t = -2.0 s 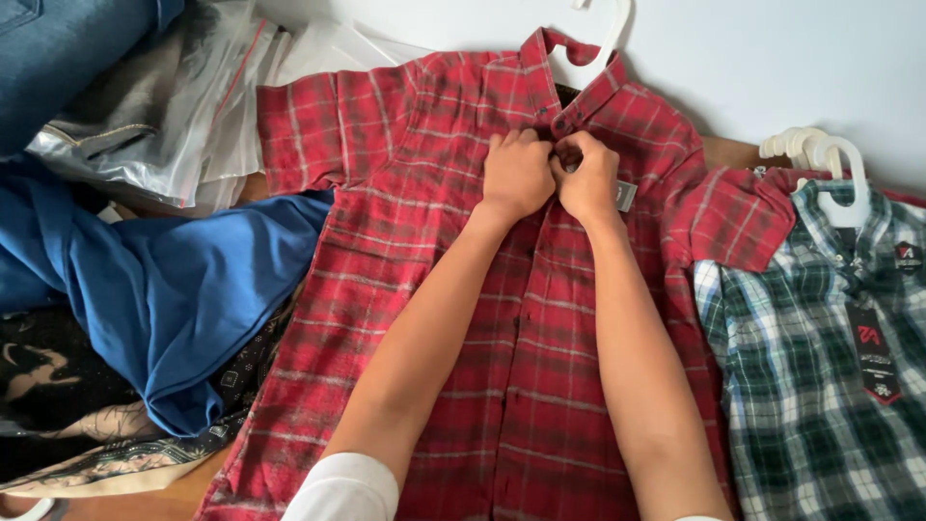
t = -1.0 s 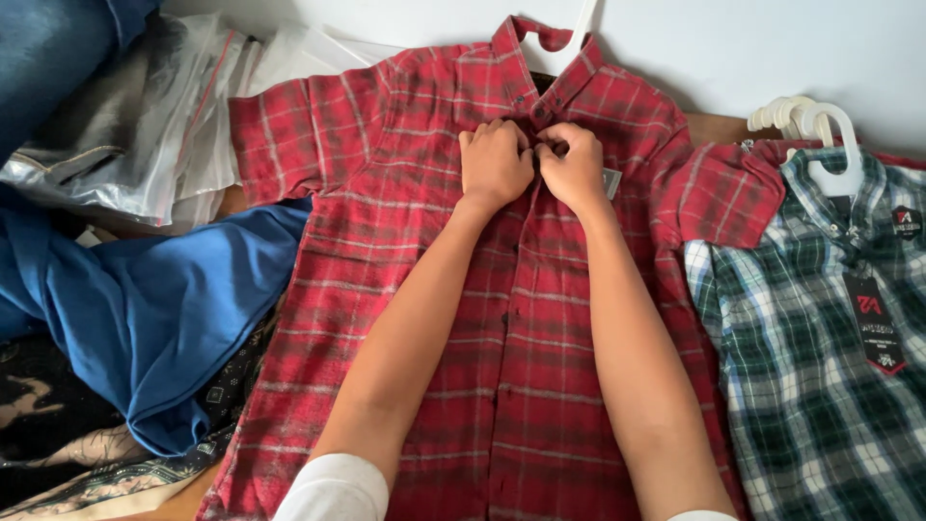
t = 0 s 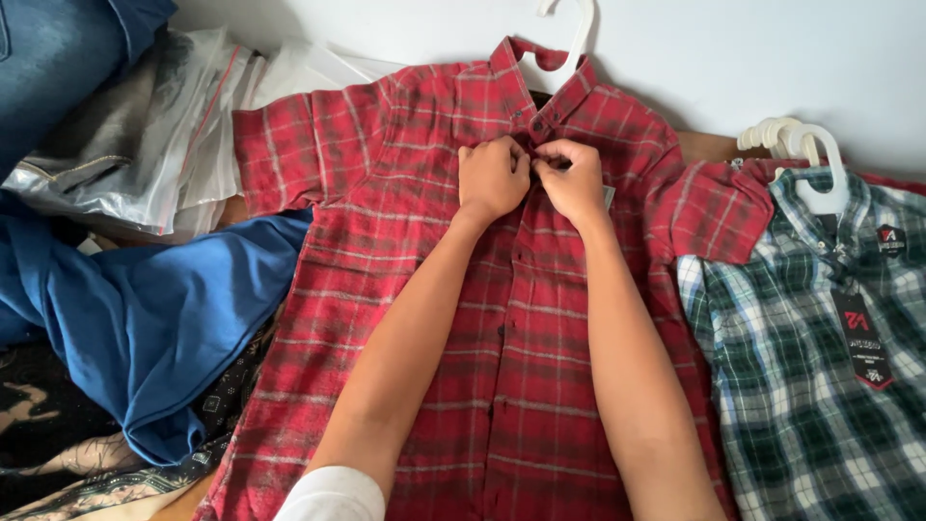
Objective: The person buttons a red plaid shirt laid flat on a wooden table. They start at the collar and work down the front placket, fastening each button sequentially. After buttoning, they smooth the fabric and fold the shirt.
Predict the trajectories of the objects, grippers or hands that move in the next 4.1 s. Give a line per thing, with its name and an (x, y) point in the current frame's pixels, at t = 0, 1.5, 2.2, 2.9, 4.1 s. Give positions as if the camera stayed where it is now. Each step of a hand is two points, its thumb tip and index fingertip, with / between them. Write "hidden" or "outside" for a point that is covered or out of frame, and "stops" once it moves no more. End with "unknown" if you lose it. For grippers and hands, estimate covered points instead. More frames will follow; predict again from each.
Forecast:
left hand: (526, 160)/(521, 164) (524, 165)/(525, 156) (524, 162)/(527, 157) (509, 165)/(525, 156) (513, 176)/(507, 157)

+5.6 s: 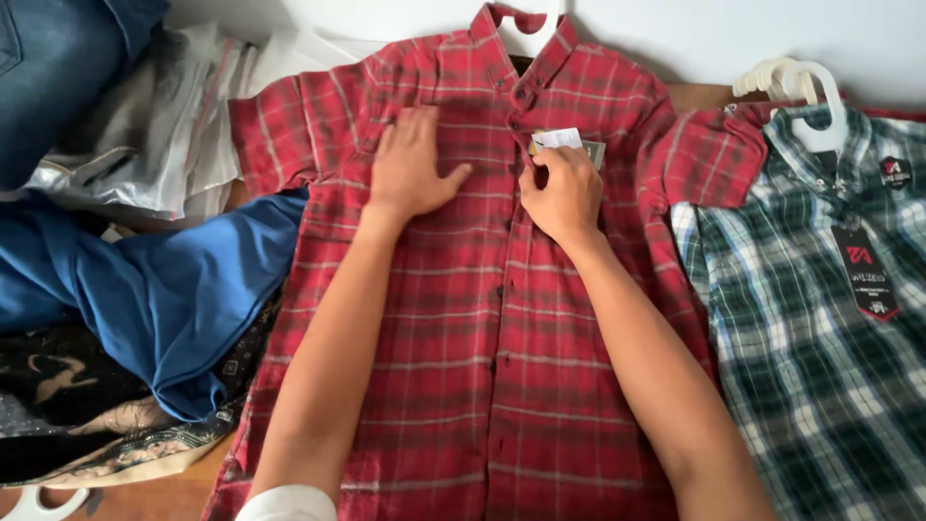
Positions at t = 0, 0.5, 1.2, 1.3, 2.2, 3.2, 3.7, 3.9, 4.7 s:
left hand: (472, 173)/(434, 109) (505, 175)/(494, 164) (512, 173)/(506, 169) (511, 172)/(507, 167) stops
right hand: (531, 171)/(538, 166) (524, 171)/(530, 164) (521, 173)/(526, 163) (520, 172)/(524, 161) (521, 167)/(521, 154) (515, 174)/(521, 161) (516, 177)/(524, 166) (518, 178)/(526, 167) (519, 176)/(531, 172)

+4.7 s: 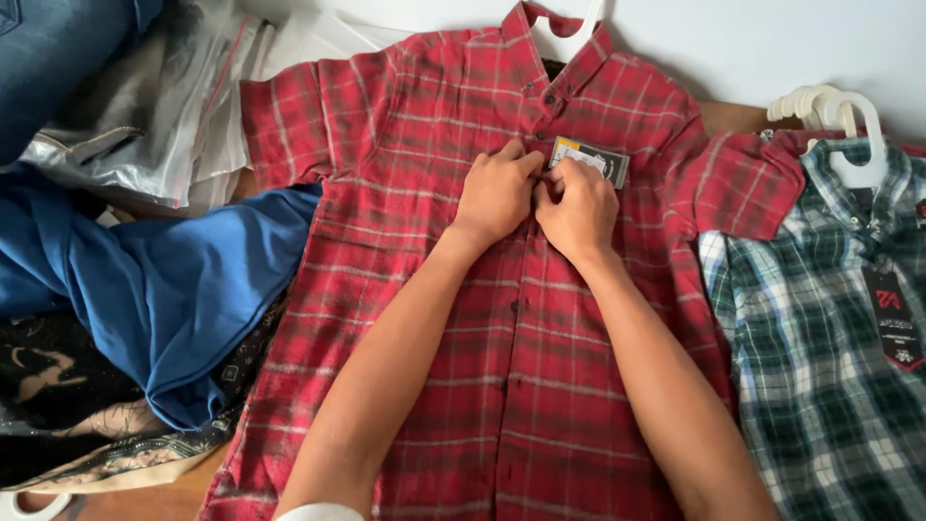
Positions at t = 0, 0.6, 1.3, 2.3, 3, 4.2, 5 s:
left hand: (532, 176)/(536, 175) (532, 178)/(537, 175) (526, 192)/(529, 185) (534, 188)/(526, 185) (535, 195)/(529, 176) (536, 196)/(531, 186) (519, 192)/(533, 183)
right hand: (542, 187)/(555, 185) (541, 192)/(553, 187) (547, 189)/(539, 172) (545, 187)/(540, 175) stops

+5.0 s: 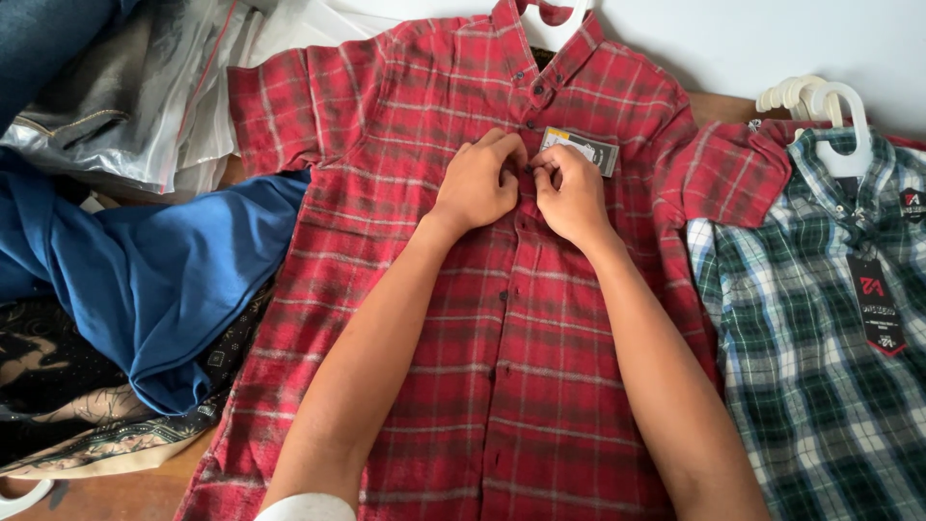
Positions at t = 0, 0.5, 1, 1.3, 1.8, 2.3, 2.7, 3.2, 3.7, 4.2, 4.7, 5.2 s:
left hand: (507, 179)/(521, 170) (504, 177)/(520, 181) (513, 177)/(521, 163) (521, 176)/(519, 165) (495, 357)/(500, 288) (481, 465)/(477, 386) (482, 490)/(479, 439) outside outside outside outside outside
right hand: (537, 171)/(534, 165) (538, 171)/(534, 165) (536, 171)/(539, 165) (534, 167)/(550, 162) (516, 245)/(521, 202) (499, 421)/(498, 396) (498, 416)/(509, 417) (516, 426)/(517, 429) (484, 422)/(480, 419) (497, 497)/(500, 497) (473, 481)/(472, 473) (464, 484)/(457, 452)

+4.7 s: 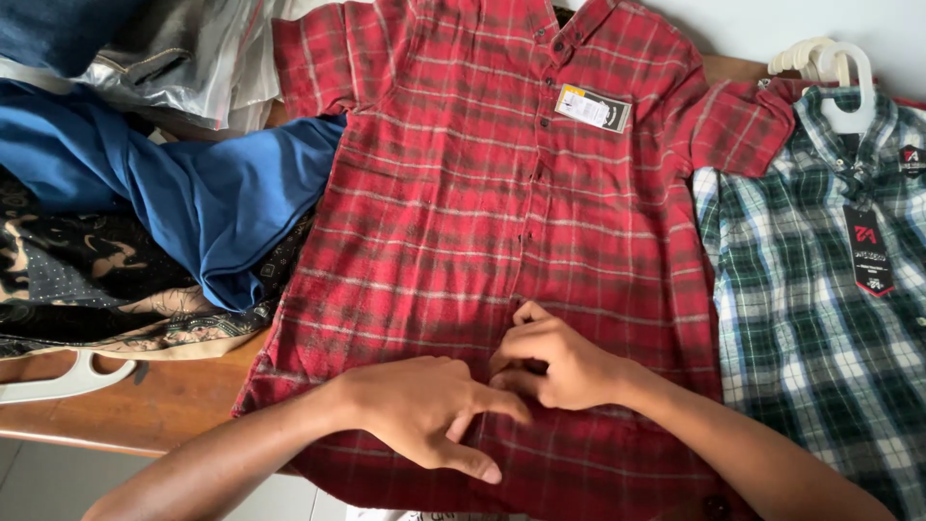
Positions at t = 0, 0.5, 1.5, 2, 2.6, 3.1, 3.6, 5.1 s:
left hand: (495, 475)/(535, 428) outside/(485, 494) (530, 413)/(521, 304) (536, 227)/(521, 163) (538, 228)/(525, 154) (519, 177)/(483, 118) (543, 196)/(540, 149) (538, 197)/(524, 141)
right hand: (492, 387)/(491, 380) (484, 387)/(478, 361) (542, 266)/(544, 228) (535, 205)/(548, 150) (551, 196)/(568, 148) (561, 185)/(590, 131) (590, 173)/(642, 134) (588, 126)/(636, 88)

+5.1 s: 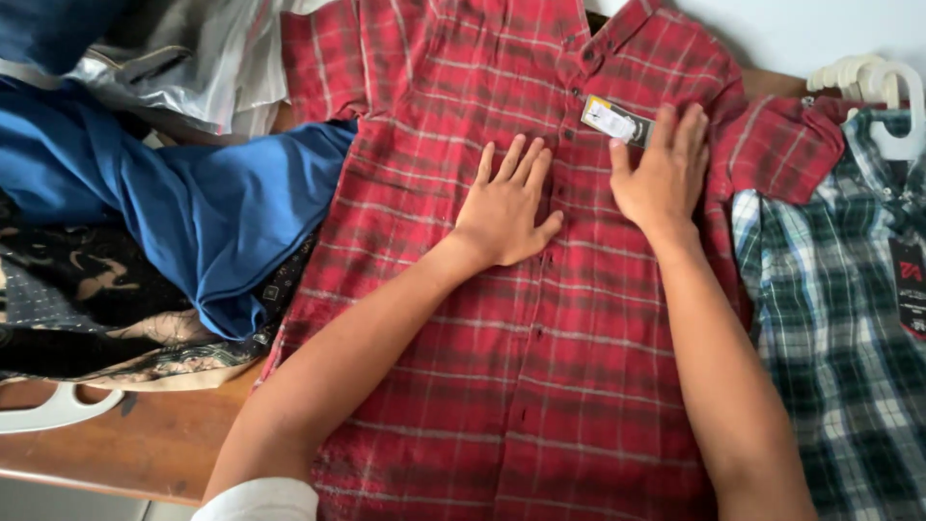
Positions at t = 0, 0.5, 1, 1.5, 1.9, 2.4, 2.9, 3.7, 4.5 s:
left hand: (560, 218)/(548, 157) (549, 205)/(550, 183) (536, 198)/(547, 194) (547, 194)/(548, 187) (551, 204)/(553, 195) (550, 205)/(553, 196) (544, 208)/(550, 186) (557, 196)/(548, 197) (554, 194)/(554, 194)
right hand: (616, 143)/(670, 105) (579, 161)/(606, 134) (541, 202)/(564, 202) (556, 196)/(563, 202) (565, 202)/(570, 205) (557, 208)/(562, 207) (557, 200)/(573, 198) (561, 203)/(566, 193) (559, 201)/(567, 188)

